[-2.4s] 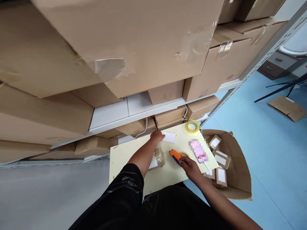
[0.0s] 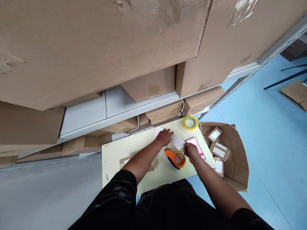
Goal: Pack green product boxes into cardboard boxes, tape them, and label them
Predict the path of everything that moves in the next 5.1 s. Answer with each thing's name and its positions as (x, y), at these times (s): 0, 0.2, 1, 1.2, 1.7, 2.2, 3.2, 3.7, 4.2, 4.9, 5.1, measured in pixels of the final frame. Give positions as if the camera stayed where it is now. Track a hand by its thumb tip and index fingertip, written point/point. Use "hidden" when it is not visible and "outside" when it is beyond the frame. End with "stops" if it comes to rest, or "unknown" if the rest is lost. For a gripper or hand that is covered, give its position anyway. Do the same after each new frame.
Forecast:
white adhesive label: (177, 142) (177, 141) (177, 139) (158, 147) (126, 171) (100, 199) (101, 220) (108, 220) (114, 226) outside (122, 228)
left hand: (168, 137)/(173, 132) (168, 138)/(173, 132) (165, 132)/(171, 139) (146, 140)/(153, 146) (116, 184)/(123, 182) (61, 216)/(88, 203) (79, 214)/(90, 208) (87, 218)/(95, 214) (94, 226)/(99, 223) outside outside/(107, 229)
right hand: (183, 144)/(186, 145) (184, 144)/(186, 145) (182, 152)/(182, 155) (168, 159)/(168, 160) (134, 173)/(136, 161) (104, 182)/(116, 178) (99, 209)/(107, 205) (108, 210)/(114, 207) (113, 220)/(116, 216) (120, 221)/(122, 219) (120, 222)/(123, 218)

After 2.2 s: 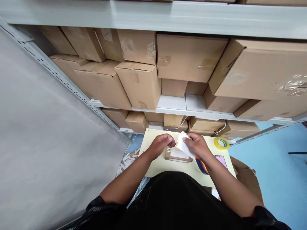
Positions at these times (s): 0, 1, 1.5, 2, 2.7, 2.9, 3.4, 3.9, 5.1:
white adhesive label: (184, 144) (186, 153) (187, 157) (189, 163) (191, 168) (191, 168) (191, 166) (189, 162) (182, 150)
left hand: (174, 138)/(175, 143) (180, 142)/(179, 145) (178, 149)/(179, 151) (178, 156)/(180, 157) (180, 161)/(181, 163) (180, 164)/(181, 164) (183, 157)/(184, 161) (185, 154)/(182, 157) (147, 164)/(146, 166)
right hand: (183, 138)/(184, 141) (183, 148)/(184, 151) (184, 153)/(185, 155) (186, 160)/(186, 160) (188, 164)/(187, 165) (188, 165)/(187, 166) (187, 161)/(188, 159) (186, 159)/(186, 155) (192, 145)/(194, 147)

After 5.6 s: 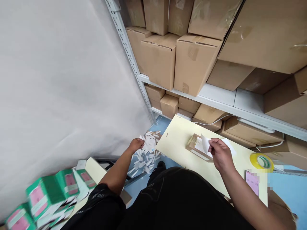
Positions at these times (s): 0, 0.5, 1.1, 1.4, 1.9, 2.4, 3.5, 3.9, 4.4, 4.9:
small taped cardboard box: (198, 148) (198, 148) (198, 148) (198, 148) (198, 148) (198, 148) (198, 148) (198, 148) (199, 147) (206, 142)
white adhesive label: (206, 144) (200, 146) (190, 153) (195, 156) (198, 156) (196, 150) (195, 150) (195, 150) (198, 147) (204, 141)
left hand: (146, 141)/(144, 145) (140, 129)/(140, 130) (181, 139)/(178, 141) (191, 144)/(187, 149) (198, 146)/(193, 148) (198, 139)/(194, 142) (197, 143)/(200, 140) (194, 144)/(198, 140) (190, 144)/(189, 139) (197, 142)/(198, 135)
right hand: (209, 140)/(210, 142) (194, 139)/(195, 143) (196, 151)/(195, 151) (211, 152)/(210, 153) (221, 152)/(220, 152) (214, 153)/(212, 153) (211, 152)/(212, 147) (209, 152)/(211, 147) (213, 156)/(215, 154) (219, 158)/(219, 155)

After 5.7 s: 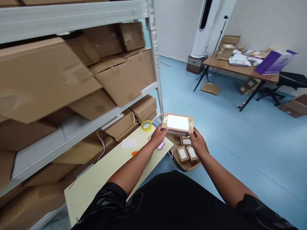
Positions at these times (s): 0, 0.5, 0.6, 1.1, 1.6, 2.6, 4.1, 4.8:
small taped cardboard box: (178, 124) (191, 132) (189, 141) (189, 141) (189, 141) hidden hidden hidden
white adhesive label: (178, 123) (192, 130) (189, 139) (189, 139) (189, 139) hidden hidden hidden
left hand: (167, 127)/(166, 123) (185, 124)/(180, 121) (183, 125)/(180, 124) (166, 135)/(165, 134) (128, 190)/(130, 185) unknown
right hand: (190, 132)/(189, 128) (207, 137)/(207, 136) (206, 138)/(206, 138) (193, 133)/(192, 133) unknown

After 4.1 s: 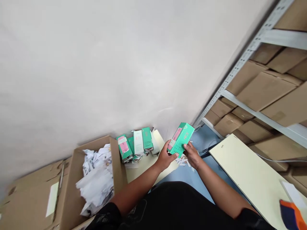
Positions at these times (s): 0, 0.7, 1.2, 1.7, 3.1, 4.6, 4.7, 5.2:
green product box: (181, 139) (259, 160) (260, 166) (266, 167) (267, 162) (261, 164) (263, 164) (294, 157)
pink bottle: hidden hidden hidden hidden (260, 164) (292, 156) (296, 154) (293, 161)
left hand: (178, 154)/(173, 140) (238, 159)/(232, 155) (256, 165)/(254, 157) (259, 165)/(266, 167) (254, 156)/(261, 158) (292, 151)/(292, 145) (295, 145)/(294, 140) (298, 144)/(297, 143)
right hand: (184, 144)/(180, 140) (253, 160)/(257, 163) (250, 166)/(258, 169) (251, 169)/(259, 168) (260, 166)/(261, 162) (255, 168)/(261, 160) (258, 169)/(264, 162) outside/(286, 160)

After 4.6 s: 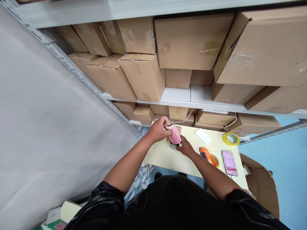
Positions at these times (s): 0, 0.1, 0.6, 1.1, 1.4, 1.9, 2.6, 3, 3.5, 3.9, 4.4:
green product box: (175, 144) (175, 143) (159, 151) stops
pink bottle: (174, 134) (173, 131) (174, 141) (173, 145) (174, 143) (173, 136) (172, 132) (172, 131) (169, 130) stops
left hand: (170, 131)/(168, 124) (167, 126)/(164, 121) (166, 125)/(170, 120) (166, 125)/(169, 127) (170, 134)/(173, 130) (171, 134)/(171, 130) (171, 130)/(169, 124) (169, 129)/(171, 123) (165, 126)/(169, 120) (170, 128)/(169, 122) (165, 122)/(175, 128)
right hand: (176, 147)/(178, 135) (177, 148)/(179, 135) (178, 148)/(172, 141) (173, 153)/(172, 143) (176, 151)/(174, 142) (171, 149)/(181, 136) (172, 146)/(181, 136) (172, 144)/(176, 136) (174, 141)/(171, 137) (168, 145)/(177, 136) (174, 136)/(168, 138)

